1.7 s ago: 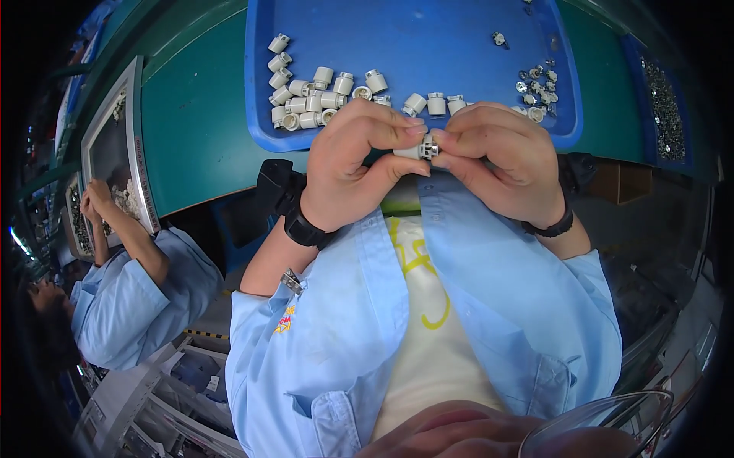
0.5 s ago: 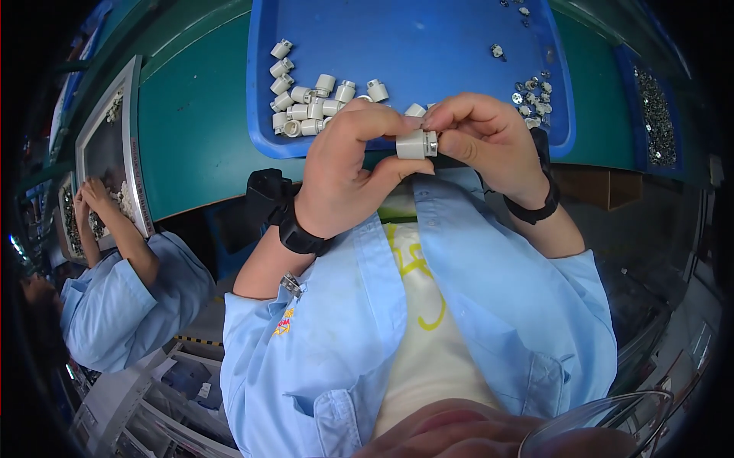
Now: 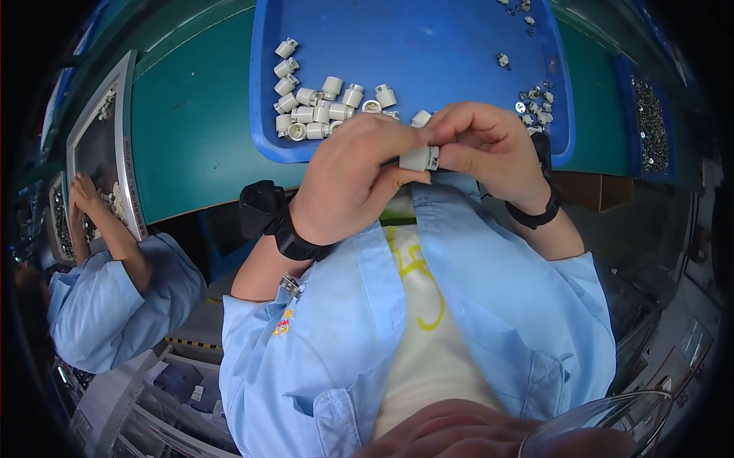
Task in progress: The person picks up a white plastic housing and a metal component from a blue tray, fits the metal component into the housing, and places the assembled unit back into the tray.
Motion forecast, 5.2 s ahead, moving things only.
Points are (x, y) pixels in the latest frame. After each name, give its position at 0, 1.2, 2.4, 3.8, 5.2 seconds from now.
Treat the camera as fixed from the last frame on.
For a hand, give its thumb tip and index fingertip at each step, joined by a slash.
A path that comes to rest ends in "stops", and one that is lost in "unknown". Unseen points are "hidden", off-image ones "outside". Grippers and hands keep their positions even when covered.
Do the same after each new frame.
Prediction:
white housing with metal fitting: (419, 158) (448, 167) (437, 187) (452, 181) (446, 186)
left hand: (421, 174)/(417, 144) (432, 188)/(419, 158) (422, 205)/(417, 209) (434, 202)/(429, 211) (427, 193)/(430, 152)
right hand: (451, 159)/(436, 140) (475, 174)/(410, 120) (434, 199)/(419, 187) (453, 178)/(438, 193) (478, 186)/(418, 173)

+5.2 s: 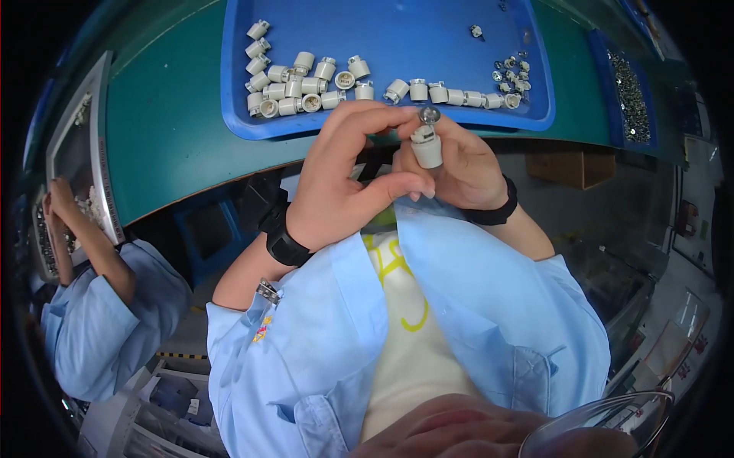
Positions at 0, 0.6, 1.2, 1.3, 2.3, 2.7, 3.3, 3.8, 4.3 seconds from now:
white housing with metal fitting: (427, 147) (444, 118) (461, 64) (468, 14) outside outside hidden hidden hidden
white cylindrical housing: outside outside outside outside outside outside (354, 50) (360, 77) (380, 97)
small metal component with white insert: (476, 31) (476, 31) (476, 31) (476, 31) (476, 31) (478, 28) (482, 24) (484, 21) (422, 79)
left hand: (407, 161)/(406, 116) (421, 137)/(406, 89) (378, 103)/(372, 77) (368, 97)/(362, 73) (337, 91)/(337, 70) (331, 78)/(324, 67) (369, 51)/(368, 28) (372, 87)/(369, 57) (412, 98)/(410, 76)
right hand: (461, 145)/(395, 140) (488, 116)/(385, 107) (451, 78)/(443, 44) (458, 33)/(453, 5) outside outside (424, 48)/(414, 21) (483, 31)/(477, 14) (434, 91)/(431, 61)

